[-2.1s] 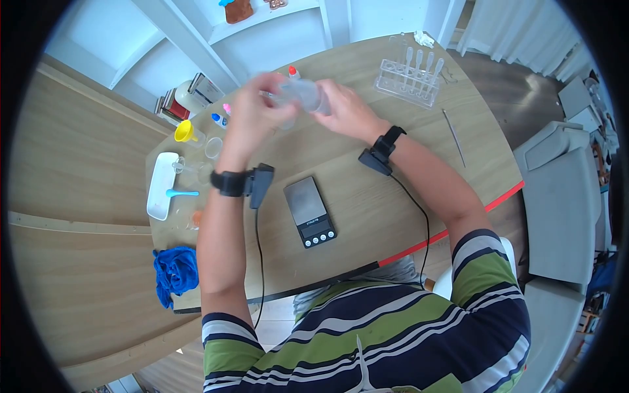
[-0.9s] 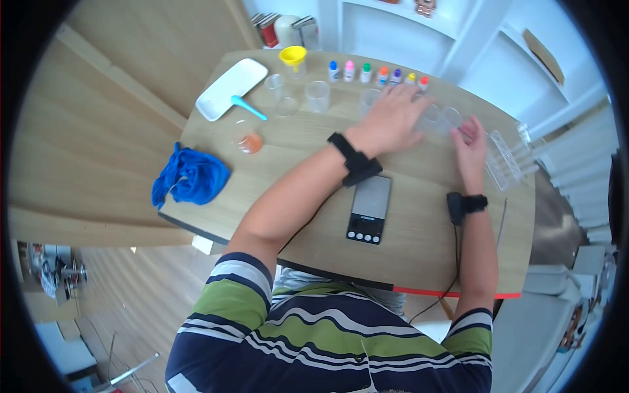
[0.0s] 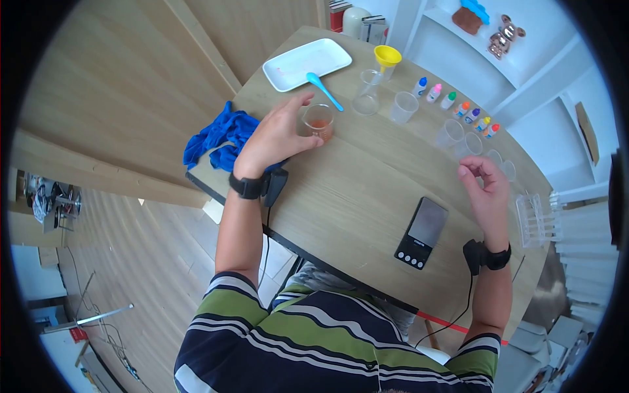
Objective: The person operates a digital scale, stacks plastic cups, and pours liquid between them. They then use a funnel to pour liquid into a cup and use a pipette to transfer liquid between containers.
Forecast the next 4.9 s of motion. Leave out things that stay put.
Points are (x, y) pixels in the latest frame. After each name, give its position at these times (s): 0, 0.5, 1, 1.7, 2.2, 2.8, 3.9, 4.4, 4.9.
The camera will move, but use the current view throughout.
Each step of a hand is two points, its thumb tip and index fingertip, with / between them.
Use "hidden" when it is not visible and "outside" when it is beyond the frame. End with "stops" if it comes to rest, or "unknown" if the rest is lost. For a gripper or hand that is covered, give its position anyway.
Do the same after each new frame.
clear glass beaker: (318, 121) (317, 120) (351, 126) (377, 137) (378, 135) (388, 141) (482, 157) (470, 160) (441, 178)
translucent plastic cup: (404, 107) (404, 107) (404, 107) (404, 107) (404, 107) (404, 107) (404, 104) (409, 137) (421, 180)
left hand: (319, 140)/(311, 93) (326, 134)/(327, 91) (357, 141)/(369, 98) (379, 156)/(392, 107) (376, 153)/(385, 106) (389, 160)/(397, 116) (413, 119)/(391, 84) (414, 149)/(407, 119) (414, 192)/(427, 165)
right hand: (461, 167)/(461, 162) (474, 181)/(479, 173) (506, 175)/(519, 162) (441, 139)/(447, 112) (460, 153)/(464, 120) (436, 173)/(448, 138) (481, 177)/(501, 152) (472, 185)/(493, 158) (446, 195)/(458, 167)

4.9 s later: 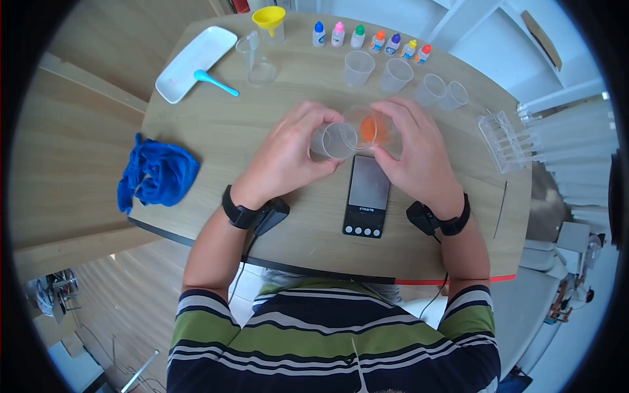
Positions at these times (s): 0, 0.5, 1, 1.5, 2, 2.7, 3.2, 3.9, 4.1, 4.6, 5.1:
clear glass beaker: (367, 128) (366, 130) (361, 135) (355, 138) (359, 139) (355, 140) (355, 140) (354, 139) (355, 140) (355, 140) hidden
right hand: (377, 147)/(376, 109) (381, 147)/(371, 109) (382, 150)/(365, 115) (381, 154)/(363, 115) (380, 155)/(364, 115) (377, 159)/(359, 117) stops

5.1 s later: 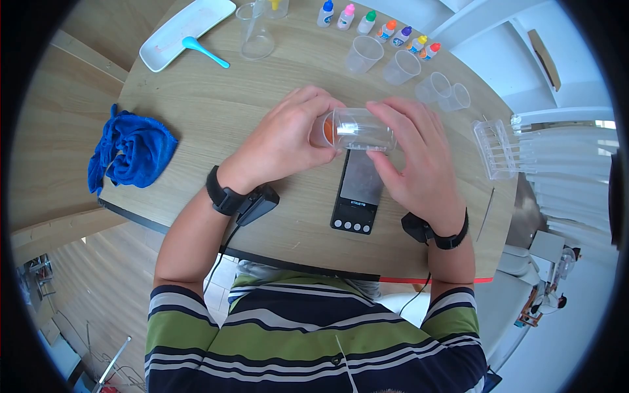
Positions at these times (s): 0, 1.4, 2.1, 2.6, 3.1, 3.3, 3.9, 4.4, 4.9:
clear glass beaker: hidden (371, 112) (347, 45) (307, 31) (310, 35) (313, 28) (306, 34) stops
translucent plastic cup: (327, 130) (331, 107) (258, 60) (257, 70) stops
left hand: (331, 147)/(341, 114) (330, 129)/(330, 82) (269, 78)/(258, 42) (263, 86)/(253, 56) (259, 85)/(250, 55) (262, 85)/(250, 58) (260, 87)/(252, 50) (259, 89)/(250, 61) (259, 84)/(247, 61)

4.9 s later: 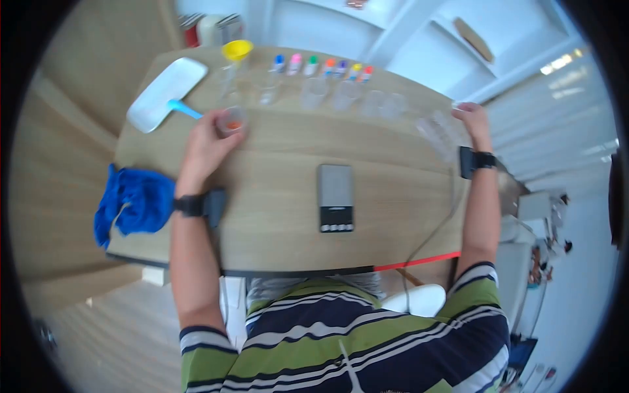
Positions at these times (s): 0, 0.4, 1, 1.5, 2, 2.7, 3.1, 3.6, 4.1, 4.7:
translucent plastic cup: (232, 123) (235, 121) (287, 122) (322, 118) (277, 114) (250, 124) (243, 126) (251, 122) stops
clear plastic pipette: (450, 110) (476, 99) (340, 116) (339, 127) (352, 118) (330, 134) (273, 148) (405, 81) (456, 106) (450, 113)
left hand: (239, 133)/(225, 115) (242, 132)/(229, 115) (287, 142)/(280, 110) (309, 136)/(314, 100) (282, 134)/(270, 103) (253, 139)/(235, 113) (233, 128)/(223, 106) (248, 140)/(233, 108) (252, 139)/(239, 110) (250, 140)/(237, 111)
right hand: (452, 110)/(458, 107) (485, 92)/(488, 92) (345, 131)/(344, 117) (347, 136)/(345, 124) (356, 127)/(357, 116) (335, 123)/(338, 109) (282, 139)/(279, 123) (409, 77)/(413, 71) (462, 95)/(468, 96) (451, 109)/(454, 111)

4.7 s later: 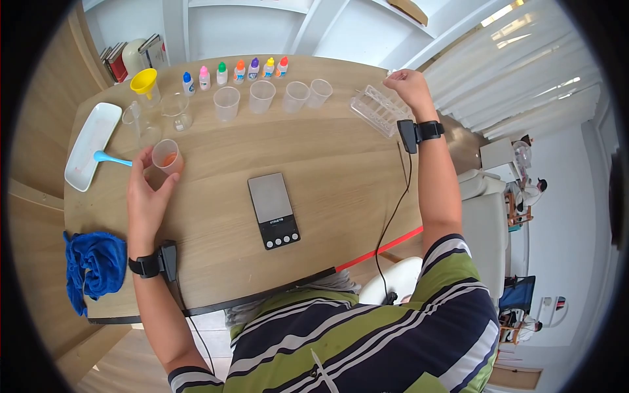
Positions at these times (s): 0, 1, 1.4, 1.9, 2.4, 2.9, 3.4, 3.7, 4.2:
translucent plastic cup: (168, 157) (167, 159) (167, 161) (167, 161) (167, 160) (167, 161) (164, 164) (157, 163) (145, 138)
yellow funnel: (144, 83) (144, 83) (144, 83) (146, 79) (159, 60) (174, 102) (181, 116) stops
left hand: (172, 175)/(153, 148) (178, 177)/(157, 152) (173, 175)/(157, 157) (174, 176)/(155, 155) (175, 175)/(156, 154) (177, 177)/(157, 153) (174, 178)/(158, 157) (168, 177)/(151, 154) (155, 153)/(135, 125)
right hand: (384, 81)/(389, 81) (208, 114)/(208, 80) (143, 96)/(139, 57) (144, 98)/(140, 64) (151, 80)/(155, 40) (178, 124)/(161, 83) (186, 136)/(163, 96) (208, 139)/(186, 89) (321, 164)/(318, 155)

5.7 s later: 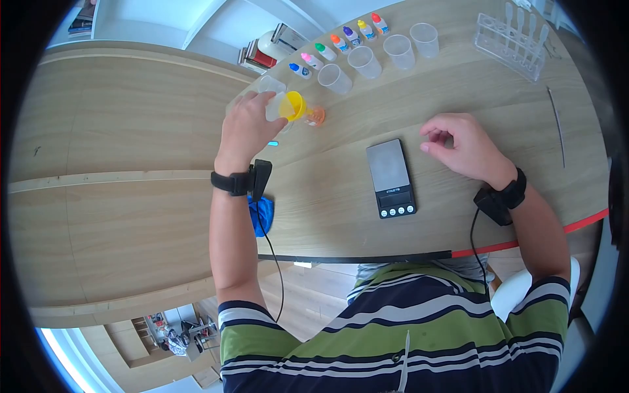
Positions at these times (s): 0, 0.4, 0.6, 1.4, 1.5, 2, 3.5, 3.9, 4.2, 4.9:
translucent plastic cup: (278, 106) (283, 105) (284, 102) (277, 98) (277, 98) (277, 100) (280, 103) (273, 94) (263, 117) (319, 126)
left hand: (281, 119)/(272, 92) (281, 118)/(279, 91) (281, 115)/(280, 87) (271, 110)/(270, 86) (271, 110)/(269, 86) (271, 112)/(270, 87) (278, 116)/(271, 92) (276, 107)/(267, 81) (287, 128)/(260, 112) (333, 144)/(299, 119)
right hand: (426, 145)/(426, 135) (426, 147)/(426, 135) (426, 147)/(426, 135) (426, 148)/(427, 135) (427, 148)/(427, 135) (426, 147)/(426, 135) (426, 147)/(426, 135) (426, 148)/(427, 135) (425, 144)/(422, 124) (328, 138)/(286, 83)

